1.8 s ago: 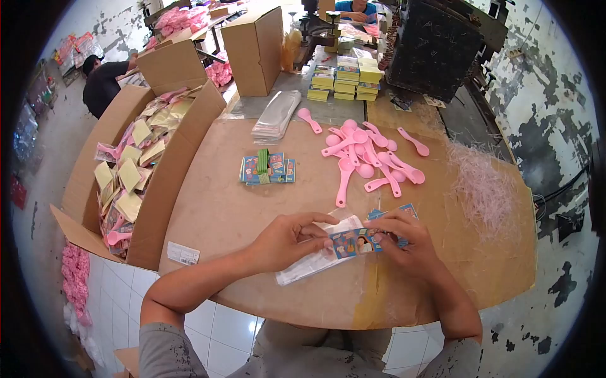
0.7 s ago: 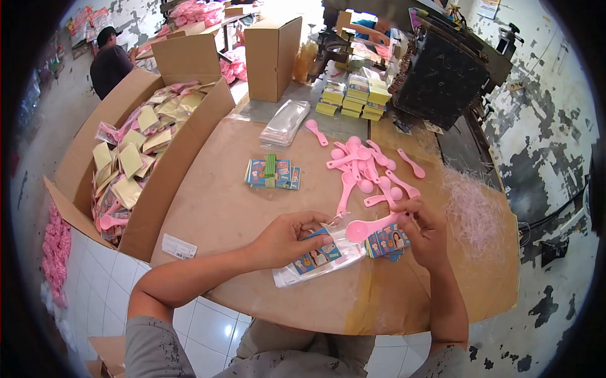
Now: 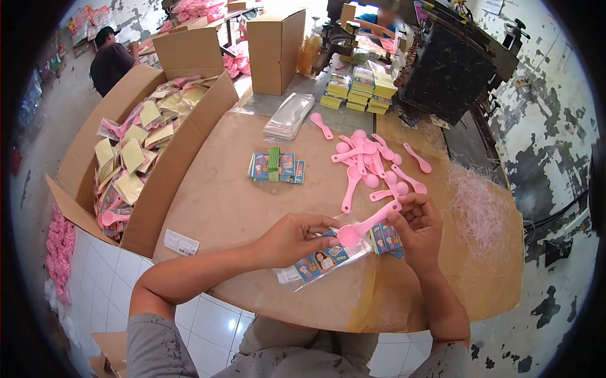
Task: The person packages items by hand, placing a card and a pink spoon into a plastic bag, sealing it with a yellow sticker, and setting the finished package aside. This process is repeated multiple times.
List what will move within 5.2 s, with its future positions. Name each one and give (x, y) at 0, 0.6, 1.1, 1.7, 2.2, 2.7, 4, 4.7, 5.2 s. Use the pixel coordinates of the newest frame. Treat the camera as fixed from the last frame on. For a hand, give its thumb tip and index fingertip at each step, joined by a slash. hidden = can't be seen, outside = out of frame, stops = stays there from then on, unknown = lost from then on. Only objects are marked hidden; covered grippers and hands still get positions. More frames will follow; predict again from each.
blue picture card with yellow back: (321, 261) (320, 275) (341, 259) (318, 266) (319, 264) (322, 263) (330, 258) (344, 253) (344, 252)
clear plastic bag: (326, 259) (322, 266) (339, 251) (321, 258) (321, 258) (323, 257) (331, 253) (344, 250) (345, 250)
pink plastic spoon: (366, 225) (320, 271) (340, 242) (330, 242) (330, 241) (329, 240) (331, 236) (345, 231) hidden
left hand: (335, 242)/(344, 229) (337, 250)/(351, 230) (336, 251)/(351, 220) (329, 231)/(341, 217) (326, 234)/(331, 211) (328, 232)/(338, 209) (328, 226)/(336, 214) (331, 232)/(336, 223) (326, 232)/(337, 225)
right hand: (390, 215)/(398, 202) (362, 257)/(357, 254) (354, 233)/(352, 215) (343, 221)/(345, 199) (338, 226)/(334, 209) (411, 197)/(415, 201) (350, 247)/(345, 227) (361, 235)/(357, 226) (370, 235)/(362, 228)

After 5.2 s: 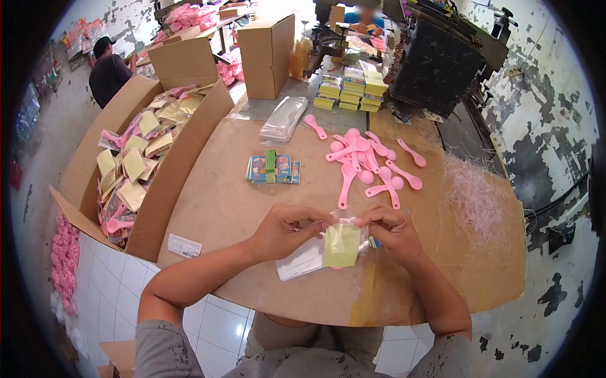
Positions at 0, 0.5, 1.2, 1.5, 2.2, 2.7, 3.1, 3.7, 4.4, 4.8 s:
blue picture card with yellow back: (341, 246) (340, 247) (340, 236) (240, 104) hidden hidden hidden hidden hidden hidden
clear plastic bag: (342, 244) (340, 245) (340, 234) (244, 102) hidden hidden hidden hidden hidden hidden
blue picture card with yellow back: (401, 222) (401, 222) (401, 222) (401, 222) (393, 226) (374, 222) (370, 221) (326, 258) (324, 248) (325, 260)
pink plastic spoon: (390, 186) (390, 186) (390, 186) (390, 186) (390, 186) (390, 186) (390, 186) (390, 186) (373, 224) (358, 238)
left hand: (322, 227)/(332, 220) (325, 228)/(333, 220) (333, 228)/(337, 218) (247, 142)/(254, 134) (325, 234)/(325, 224) (328, 224)/(332, 204) (331, 229)/(331, 208) (335, 251)/(343, 224) (335, 239)/(340, 220) (335, 246)/(343, 235)
right hand: (365, 228)/(357, 222) (362, 231)/(355, 224) (358, 238)/(352, 214) (384, 216)/(380, 202) (399, 226)/(399, 212) (383, 225)/(382, 209) (384, 226)/(381, 205) (357, 249)/(356, 241) (394, 215)/(387, 214) (377, 230)/(368, 207)

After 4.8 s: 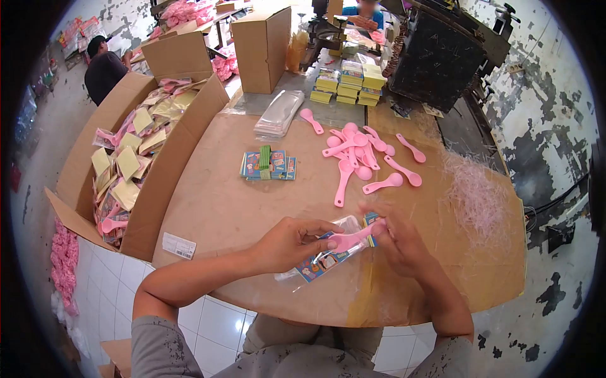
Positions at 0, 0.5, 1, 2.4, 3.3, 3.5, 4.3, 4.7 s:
blue picture card with yellow back: (320, 260) (321, 274) hidden (333, 263) (329, 269) (328, 269) (336, 244) (341, 245)
clear plastic bag: (324, 255) (321, 263) (361, 229) (337, 252) (335, 257) (334, 257) (340, 237) (343, 238)
pink plastic spoon: (354, 238) (322, 268) (368, 234) hidden (350, 249) (350, 249) (350, 225) (354, 223)
left hand: (331, 246)/(339, 234) (335, 256)/(348, 242) (344, 266)/(360, 224) (340, 239)/(345, 201) (340, 242)/(348, 203) (340, 242)/(347, 203) (329, 214)/(334, 212) (332, 212)/(336, 212)
right hand: (374, 230)/(365, 206) (360, 259)/(346, 244) (383, 220)/(380, 213) (358, 215)/(359, 199) (363, 215)/(365, 207) (358, 213)/(363, 205) (495, 189)/(494, 178) (422, 217)/(421, 194)

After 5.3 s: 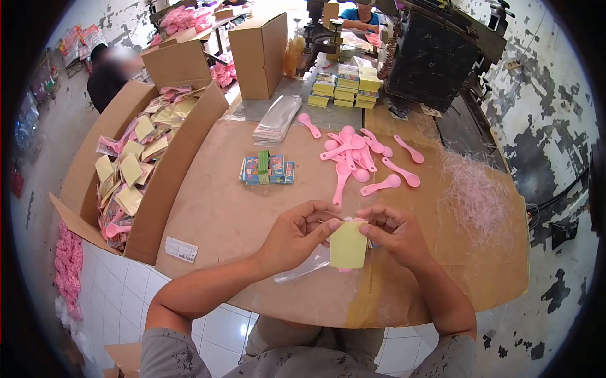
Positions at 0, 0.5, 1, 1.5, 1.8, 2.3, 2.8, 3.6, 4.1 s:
blue picture card with yellow back: (348, 246) (351, 247) (350, 247) (347, 243) (349, 233) hidden hidden hidden hidden
blue picture card with yellow back: (385, 230) (385, 230) (385, 230) (385, 230) (385, 230) (385, 230) (389, 228) (349, 262) (372, 222)
clear plastic bag: (311, 263) (311, 263) (311, 263) (311, 263) (311, 263) (311, 263) (311, 263) (321, 249) (324, 245)
left hand: (335, 220)/(340, 215) (335, 228)/(337, 219) (331, 230)/(337, 223) (333, 225)/(336, 212) (335, 233)/(337, 226) (304, 191)/(306, 172) (327, 233)/(325, 221) (322, 227)/(321, 224) (324, 215)/(328, 196)
right hand: (362, 229)/(357, 215) (368, 225)/(364, 221) (374, 228)/(367, 224) (367, 230)/(362, 212) (368, 235)/(363, 223) (394, 219)/(392, 204) (400, 223)/(399, 212) (360, 254)/(356, 245) (380, 218)/(378, 211)

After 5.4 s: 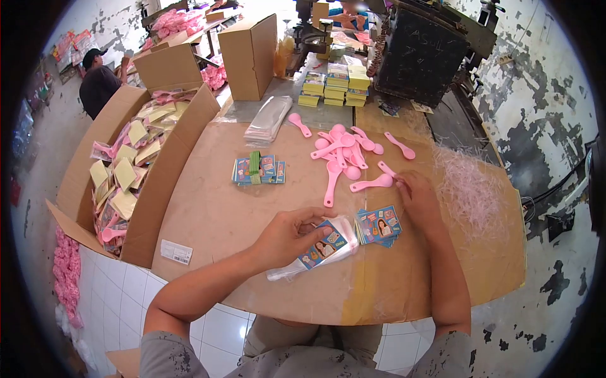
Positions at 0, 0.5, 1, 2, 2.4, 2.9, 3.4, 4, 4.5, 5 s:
blue picture card with yellow back: (321, 245) (322, 249) (320, 262) (335, 248) (324, 259) (318, 263) (319, 257) (327, 252) (315, 262) (331, 249)
clear plastic bag: (315, 249) (310, 253) (313, 259) (262, 255) (269, 249) (269, 252) (292, 251) (323, 253) (297, 253) (323, 248)
pink plastic spoon: (389, 172) (367, 212) (355, 218) (339, 234) hidden hidden hidden hidden (316, 261) (333, 248)
left hand: (328, 232)/(333, 215) (330, 238)/(337, 221) (331, 236)/(339, 227) (328, 249)/(344, 225) (325, 236)/(336, 221) (324, 236)/(327, 206) (321, 230)/(324, 197) (327, 225)/(336, 214) (317, 218)/(321, 206) (327, 228)/(332, 219)
right hand: (400, 185)/(398, 174) (368, 212)/(378, 175) (361, 216)/(372, 186) (351, 224)/(348, 215) (341, 218)/(341, 211) (332, 218)/(332, 204) (477, 185)/(474, 177) (362, 235)/(357, 216) (335, 244)/(331, 235) (350, 231)/(345, 222)

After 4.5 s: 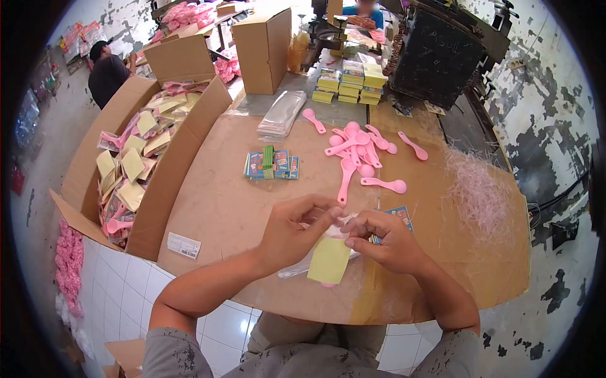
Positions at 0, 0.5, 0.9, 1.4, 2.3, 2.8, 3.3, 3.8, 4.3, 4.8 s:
blue picture card with yellow back: (329, 260) (345, 248) (350, 241) (351, 242) (309, 154) hidden hidden hidden hidden hidden
clear plastic bag: (331, 253) (347, 245) (351, 239) (351, 241) (309, 156) hidden hidden hidden hidden hidden
pink plastic spoon: (330, 259) (347, 246) (352, 240) (354, 244) hidden hidden hidden hidden hidden hidden
blue picture card with yellow back: (396, 219) (396, 219) (396, 219) (396, 219) (396, 219) (396, 219) (397, 224) (391, 211) (367, 221) (332, 240)
clear plastic bag: hidden (327, 260) (327, 260) (327, 260) (327, 260) (327, 260) (327, 260) (342, 245) (337, 250) (328, 250)
left hand: (333, 216)/(337, 203) (342, 226)/(347, 218) (335, 222)/(342, 214) (337, 225)/(344, 216) (296, 169)/(297, 161) (329, 226)/(329, 210) (331, 223)/(329, 215) (340, 224)/(338, 205) (342, 230)/(346, 209) (341, 224)/(347, 211)
right hand: (349, 243)/(346, 233) (366, 230)/(360, 220) (373, 223)/(368, 216) (375, 225)/(368, 217) (390, 204)/(387, 196) (396, 223)/(393, 210) (400, 213)/(399, 204) (391, 206)/(391, 193) (378, 213)/(378, 197) (410, 149)/(406, 141)

